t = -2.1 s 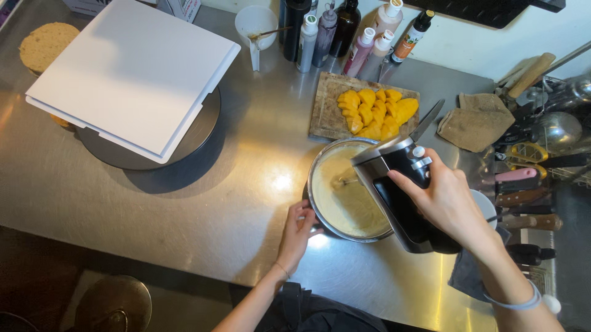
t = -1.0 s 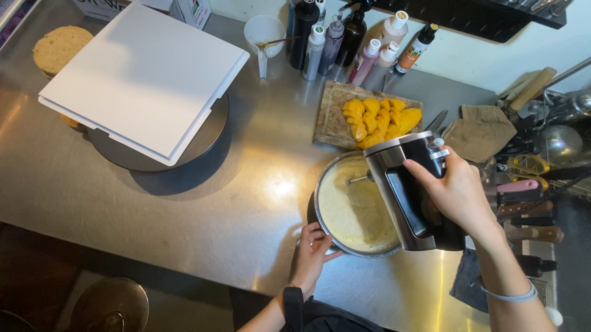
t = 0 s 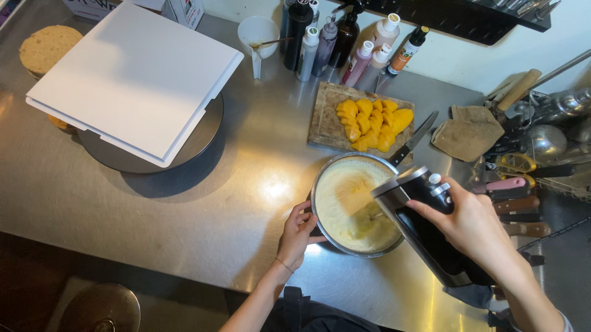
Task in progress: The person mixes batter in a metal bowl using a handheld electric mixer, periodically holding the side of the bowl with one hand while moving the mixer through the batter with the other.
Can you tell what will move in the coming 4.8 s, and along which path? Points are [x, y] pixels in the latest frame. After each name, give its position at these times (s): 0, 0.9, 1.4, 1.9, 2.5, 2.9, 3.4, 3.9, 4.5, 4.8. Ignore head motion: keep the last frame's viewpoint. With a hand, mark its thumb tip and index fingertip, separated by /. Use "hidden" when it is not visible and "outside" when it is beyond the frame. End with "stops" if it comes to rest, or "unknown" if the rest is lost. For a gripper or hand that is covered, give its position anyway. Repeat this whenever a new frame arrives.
black and silver electric hand mixer: [428, 225] [401, 204] [418, 232] [397, 202] [420, 232] [399, 200] [415, 203] [418, 219] [427, 227] [412, 196]
left hand: [316, 217]/[312, 203] [342, 251]/[342, 248] [321, 213]/[320, 209] [307, 211]/[311, 210] [321, 223]/[323, 220] [320, 223]/[323, 220] [321, 224]/[322, 221] [323, 224]/[324, 221] [321, 221]/[315, 202] [320, 215]/[317, 197]
right hand: [411, 202]/[436, 185] [396, 186]/[412, 168] [399, 226]/[412, 188] [388, 184]/[405, 167] [404, 208]/[427, 191] [385, 179]/[404, 159] [406, 183]/[428, 165] [404, 201]/[428, 180] [411, 209]/[438, 187] [408, 176]/[430, 156]

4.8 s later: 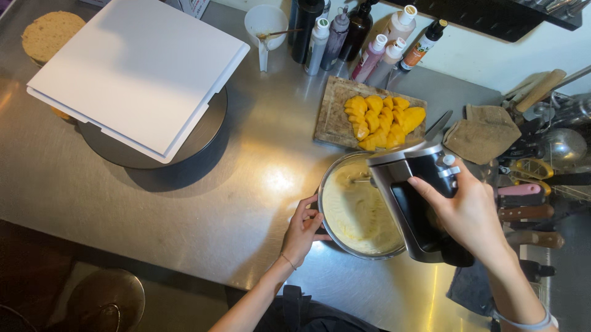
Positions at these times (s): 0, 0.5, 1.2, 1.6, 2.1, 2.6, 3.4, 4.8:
black and silver electric hand mixer: [419, 201] [414, 222] [417, 234] [401, 215] [412, 228] [381, 202] [389, 213] [395, 216]
metal mixing bowl of batter: [367, 205] [361, 199] [362, 192] [362, 189] [355, 186] [348, 185] [352, 185] [339, 190]
left hand: [322, 215]/[320, 196] [315, 175]/[317, 164] [316, 208]/[310, 190] [312, 209]/[308, 196] [307, 204]/[302, 188] [314, 221]/[309, 209] [297, 199]/[297, 191] [305, 221]/[295, 201]
right hand: [415, 181]/[440, 160] [400, 213]/[416, 183] [404, 236]/[412, 190] [394, 209]/[410, 174] [398, 223]/[411, 183] [374, 197]/[390, 162] [378, 208]/[396, 170] [376, 202]/[395, 177]

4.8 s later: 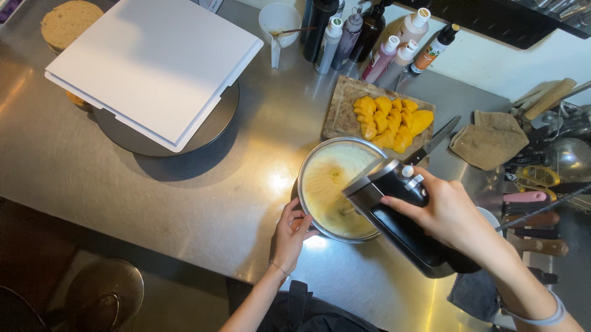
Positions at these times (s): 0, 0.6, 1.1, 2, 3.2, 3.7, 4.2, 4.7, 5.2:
black and silver electric hand mixer: [403, 216] [419, 207] [378, 198] [394, 183] [378, 181] [393, 209] [403, 218] [385, 197] [411, 222]
metal mixing bowl of batter: [346, 189] [347, 191] [344, 187] [345, 186] [339, 179] [347, 186] [346, 182] [348, 185] [341, 187]
left hand: [310, 218]/[301, 198] [298, 176]/[296, 162] [318, 232]/[306, 216] [317, 224]/[307, 210] [320, 224]/[302, 206] [303, 202]/[296, 186] [300, 195]/[295, 174] [323, 229]/[308, 209] [289, 172]/[288, 158]
right hand: [384, 201]/[404, 178] [404, 186]/[425, 165] [360, 184]/[378, 158] [386, 162]/[411, 143] [371, 167]/[386, 151] [381, 199]/[394, 168] [389, 218]/[406, 180] [378, 193]/[393, 160] [396, 219]/[412, 179]

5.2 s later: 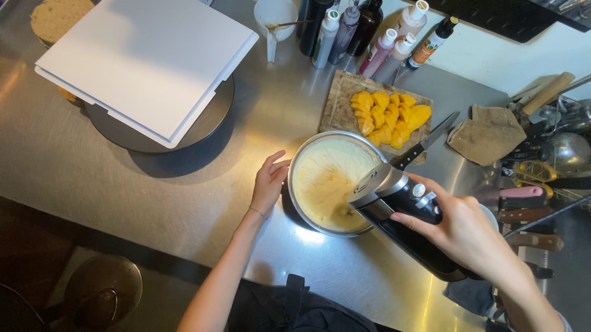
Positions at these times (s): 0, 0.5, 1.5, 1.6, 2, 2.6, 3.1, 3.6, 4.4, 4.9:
black and silver electric hand mixer: [409, 219] [374, 195] [408, 201] [408, 191] [382, 185] [388, 215] [386, 179] [379, 207] [408, 224] [384, 185]
left hand: [286, 169]/[286, 154] [309, 223]/[296, 203] [299, 158]/[302, 145] [300, 156]/[300, 145] [312, 231]/[305, 216] [318, 225]/[308, 212] [306, 216]/[297, 194] [301, 212]/[293, 189] [287, 188]/[284, 170] [299, 212]/[282, 193]
right hand: [394, 217]/[410, 176] [365, 186]/[381, 152] [392, 184]/[412, 160] [393, 170]/[418, 151] [369, 168]/[394, 145] [376, 200]/[398, 171] [381, 158]/[401, 145] [365, 207]/[378, 167] [397, 218]/[416, 182] [375, 167]/[409, 119]

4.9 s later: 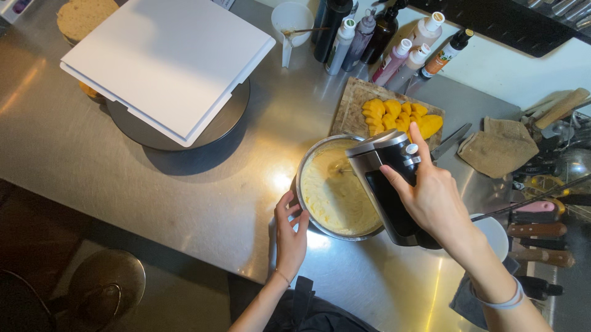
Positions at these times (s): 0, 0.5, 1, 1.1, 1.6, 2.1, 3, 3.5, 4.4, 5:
black and silver electric hand mixer: [393, 188] [383, 196] [394, 182] [394, 192] [384, 171] [422, 206] [412, 215] [428, 242] [399, 218] [375, 199]
metal mixing bowl of batter: [344, 187] [343, 184] [344, 183] [343, 183] [342, 182] [345, 184] [348, 190] [360, 209] [338, 186] [341, 184]
left hand: [307, 213]/[290, 194] [318, 222]/[299, 204] [301, 198]/[294, 172] [299, 182]/[295, 160] [310, 216]/[303, 199] [306, 206]/[299, 186] [300, 196]/[287, 176] [434, 197]/[401, 154] [298, 197]/[283, 181] [300, 201]/[294, 181]
right hand: [385, 170]/[420, 124] [373, 181]/[386, 164] [382, 164]/[395, 149] [380, 177]/[393, 155] [376, 151]/[392, 138] [400, 194]/[417, 162] [392, 197]/[411, 171] [406, 214]/[418, 184] [389, 187]/[423, 169] [359, 188]/[373, 159]

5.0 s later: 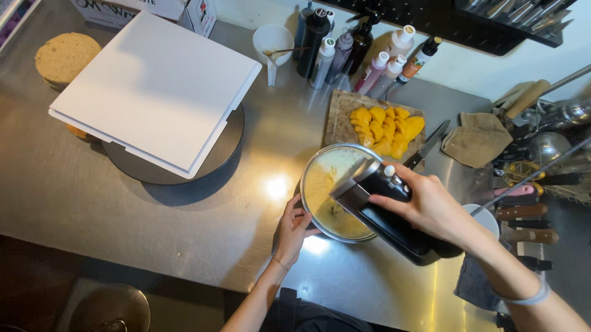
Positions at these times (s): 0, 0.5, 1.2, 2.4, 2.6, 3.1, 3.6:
black and silver electric hand mixer: [390, 208] [385, 192] [379, 187] [385, 242] [383, 249] [409, 244] [431, 236]
metal mixing bowl of batter: [347, 193] [347, 194] [348, 195] [337, 204] stops
left hand: [310, 215]/[301, 195] [311, 215]/[305, 195] [311, 217]/[304, 198] [398, 192]/[367, 159] [395, 198]/[366, 163] [361, 199]/[355, 172] [373, 190]/[401, 185]
right hand: [375, 200]/[382, 170] [377, 181]/[387, 156] [370, 171]/[382, 152] [365, 206]/[386, 196] [363, 214]/[384, 192] [388, 215]/[417, 194] [443, 238]/[464, 214]

